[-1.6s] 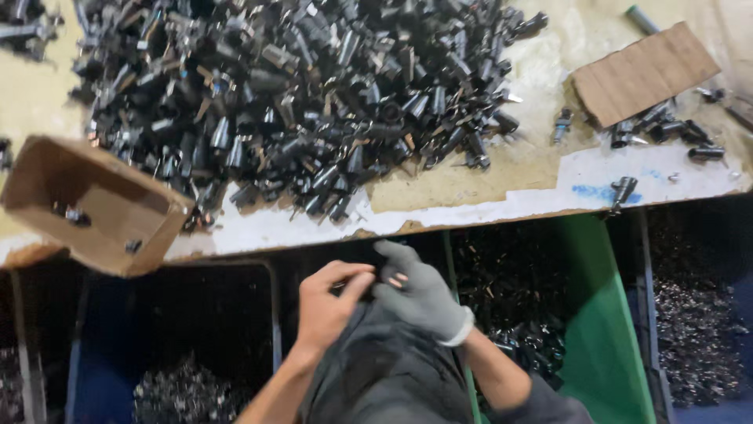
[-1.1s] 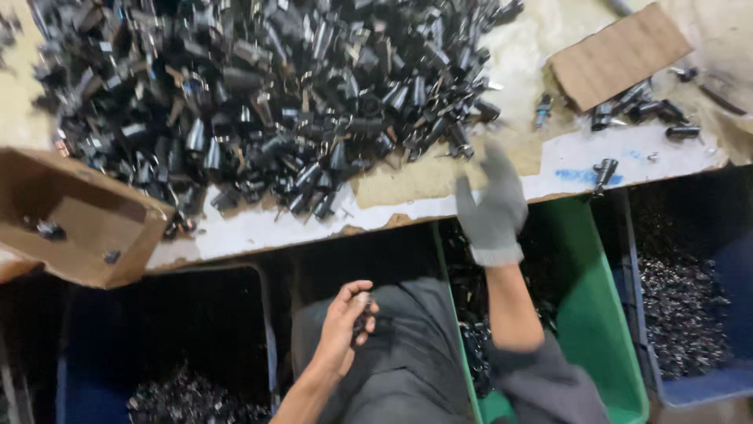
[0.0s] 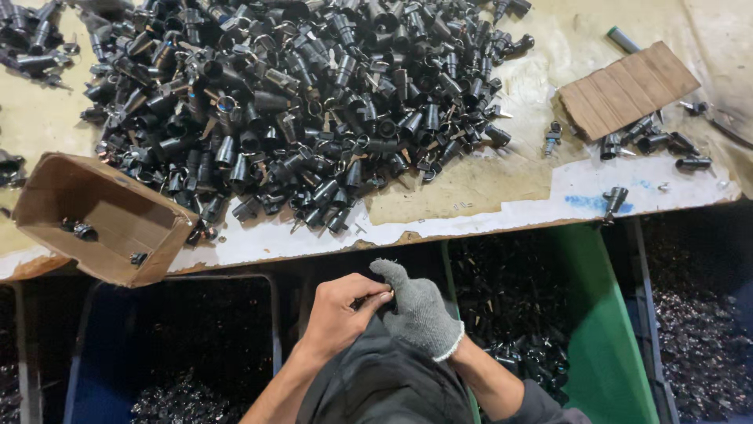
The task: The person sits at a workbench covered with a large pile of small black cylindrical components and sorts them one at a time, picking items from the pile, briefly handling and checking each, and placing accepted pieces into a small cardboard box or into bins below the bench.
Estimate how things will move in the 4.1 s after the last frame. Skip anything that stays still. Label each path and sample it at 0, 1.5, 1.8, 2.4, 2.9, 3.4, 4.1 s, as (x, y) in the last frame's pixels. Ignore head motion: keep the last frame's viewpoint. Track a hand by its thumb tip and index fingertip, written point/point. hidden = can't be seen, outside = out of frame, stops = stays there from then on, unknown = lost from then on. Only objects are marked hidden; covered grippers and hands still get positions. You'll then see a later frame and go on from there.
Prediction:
handful of small black switch contacts: (362, 302) (333, 304) (336, 310) (361, 306) (361, 328) (334, 308) (348, 294)
black cylindrical lock housing: hidden hidden hidden hidden hidden (495, 135) (382, 290)
left hand: (387, 297)/(386, 286) (329, 290)/(341, 284) (363, 302)/(365, 297) (382, 310)/(381, 305) (356, 302)/(372, 303) (331, 296)/(334, 291) (376, 293)/(373, 284)
right hand: (389, 307)/(381, 264) (384, 318)/(376, 276) (384, 316)/(376, 272) (385, 323)/(379, 274) (474, 272)/(475, 256) (489, 141)/(500, 125) (374, 305)/(377, 271)

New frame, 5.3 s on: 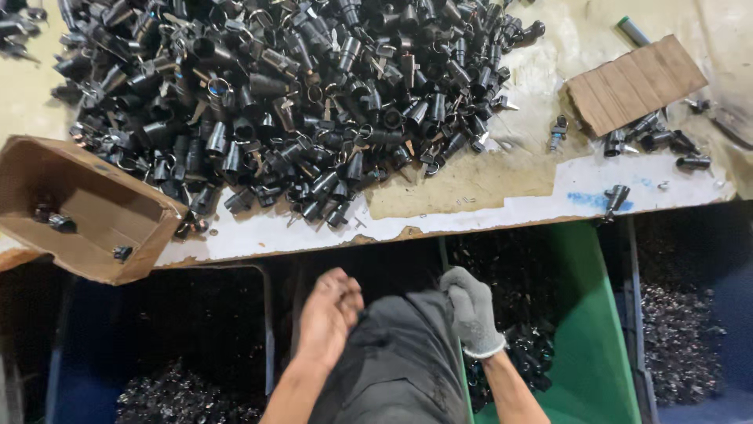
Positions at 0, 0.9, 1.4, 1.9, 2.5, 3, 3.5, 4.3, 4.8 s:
handful of small black switch contacts: (346, 298) hidden hidden hidden (359, 307) (355, 309) (361, 307) (362, 309) (360, 302)
black cylindrical lock housing: hidden (401, 287) (407, 307) (404, 318) (473, 269) (481, 211) (502, 196) (519, 188) (508, 200)
left hand: (331, 279)/(344, 277) (397, 310)/(394, 299) (399, 329)/(396, 324) (397, 331)/(392, 329) (351, 273)/(354, 283) (346, 297)/(361, 295) (358, 295)/(357, 303) (361, 296)/(358, 307) (354, 291)/(355, 297)
right hand: (456, 287)/(445, 291) (401, 295)/(387, 281) (397, 328)/(390, 313) (397, 353)/(392, 334) (472, 266)/(452, 258) (486, 204)/(491, 197) (487, 200)/(494, 181) (496, 197)/(501, 181) (520, 185)/(504, 174)

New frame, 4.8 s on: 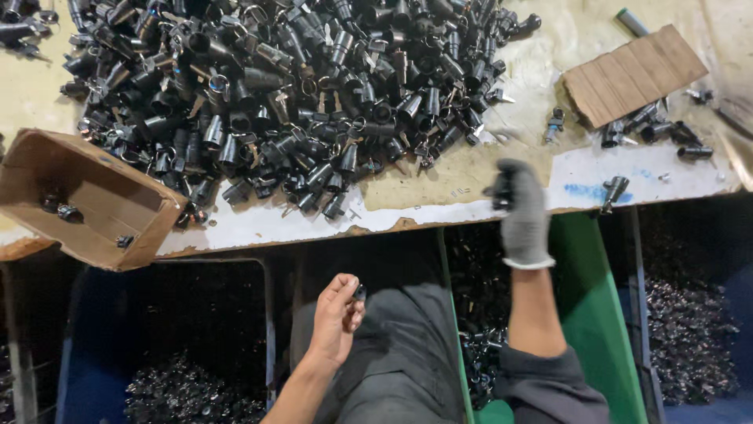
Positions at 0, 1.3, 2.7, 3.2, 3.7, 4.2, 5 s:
handful of small black switch contacts: (358, 293) (337, 303) (319, 281) (347, 284) (358, 299) (372, 289) (372, 282)
black cylindrical lock housing: hidden hidden (391, 247) (368, 284) hidden hidden hidden
black cylindrical lock housing: hidden hidden hidden hidden hidden (417, 103) (367, 281)
left hand: (351, 283)/(353, 288) (331, 278)/(342, 280) (348, 272)/(345, 271) (369, 283)/(371, 275) (345, 286)/(358, 287) (368, 281)/(377, 285) (362, 281)/(359, 274)
right hand: (513, 175)/(498, 165) (268, 257)/(249, 219) (369, 246)/(387, 235) (371, 294)/(359, 247) (457, 278)/(458, 267) (405, 119)/(423, 105) (367, 294)/(368, 263)

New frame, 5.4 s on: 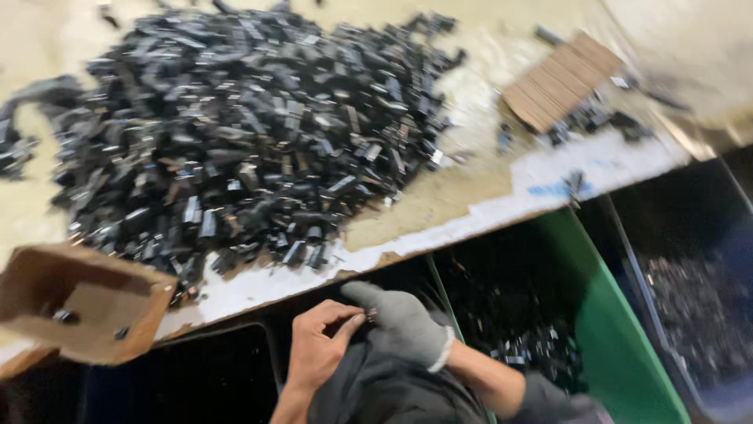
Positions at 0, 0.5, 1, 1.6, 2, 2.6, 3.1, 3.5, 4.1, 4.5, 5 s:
left hand: (357, 318)/(354, 314) (319, 259)/(297, 237) (342, 239)/(322, 205) (221, 359)/(219, 360) (159, 258)/(151, 262) (231, 383)/(220, 389) outside outside outside (177, 409)/outside (110, 385)/(117, 394)
right hand: (363, 327)/(357, 305) (450, 277)/(451, 267) (349, 232)/(352, 201) (346, 224)/(352, 186) (350, 225)/(352, 184) (337, 227)/(340, 207) (198, 331)/(173, 315) (201, 327)/(179, 306) (196, 332)/(182, 302) (199, 332)/(187, 300) (196, 332)/(179, 301)

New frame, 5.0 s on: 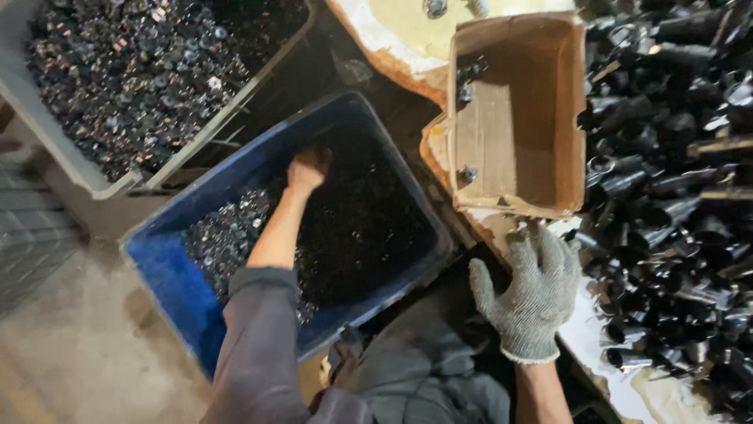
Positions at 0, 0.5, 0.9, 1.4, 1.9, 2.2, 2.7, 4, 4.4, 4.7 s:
handful of small black switch contacts: hidden hidden hidden hidden hidden hidden (391, 283) (397, 302) (509, 379) (529, 391)
left hand: (344, 136)/(331, 140) (367, 116)/(354, 119) (384, 133)/(370, 138) (397, 167)/(380, 170) (430, 228)/(410, 226) (441, 260)/(427, 242) (418, 247)/(426, 242) (416, 269)/(428, 270) (516, 352)/(527, 354) (541, 370)/(549, 375)
right hand: (476, 260)/(515, 234) (482, 261)/(521, 240) (479, 264)/(523, 238) (478, 261)/(518, 232) (484, 269)/(519, 244) (506, 324)/(535, 309) outside outside outside outside

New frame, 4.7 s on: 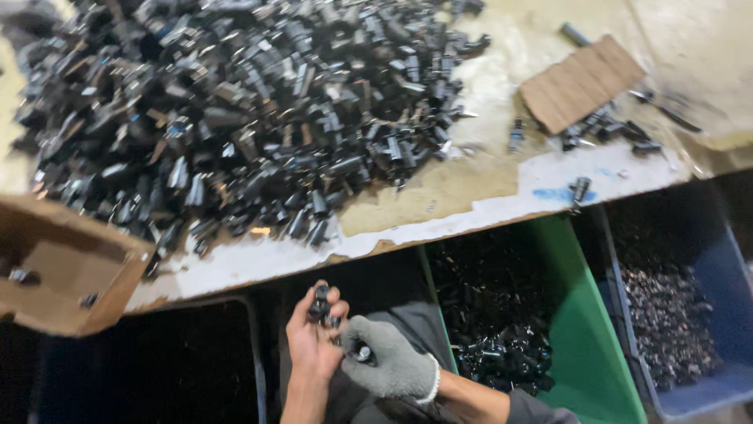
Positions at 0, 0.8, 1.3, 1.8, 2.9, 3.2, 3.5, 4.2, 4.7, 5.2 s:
handful of small black switch contacts: (322, 307) (330, 339) (336, 345) (328, 331) (315, 356) (322, 336) (323, 338) (336, 361) (333, 354) (302, 325)
black cylindrical lock housing: (361, 352) (364, 336) (366, 337) hidden hidden hidden hidden hidden hidden hidden
black cylindrical lock housing: hidden hidden hidden hidden (371, 277) (359, 332) (358, 334) hidden hidden hidden
black cylindrical lock housing: hidden hidden hidden hidden hidden hidden hidden hidden (400, 143) (377, 280)
left hand: (308, 291)/(320, 285) (353, 335)/(351, 327) (361, 341)/(361, 333) (327, 298)/(343, 299) (310, 331)/(317, 324) (349, 331)/(348, 327) (351, 330)/(349, 326) (337, 336)/(348, 330) (336, 325)/(344, 312) (324, 316)/(320, 316)
right hand: (343, 364)/(347, 347) (364, 345)/(357, 314) (365, 344)/(354, 308) (421, 310)/(412, 302) (355, 284)/(369, 269) (359, 343)/(358, 316) (361, 336)/(348, 297) (448, 256)/(454, 243) (397, 152)/(407, 146) (375, 295)/(379, 275)

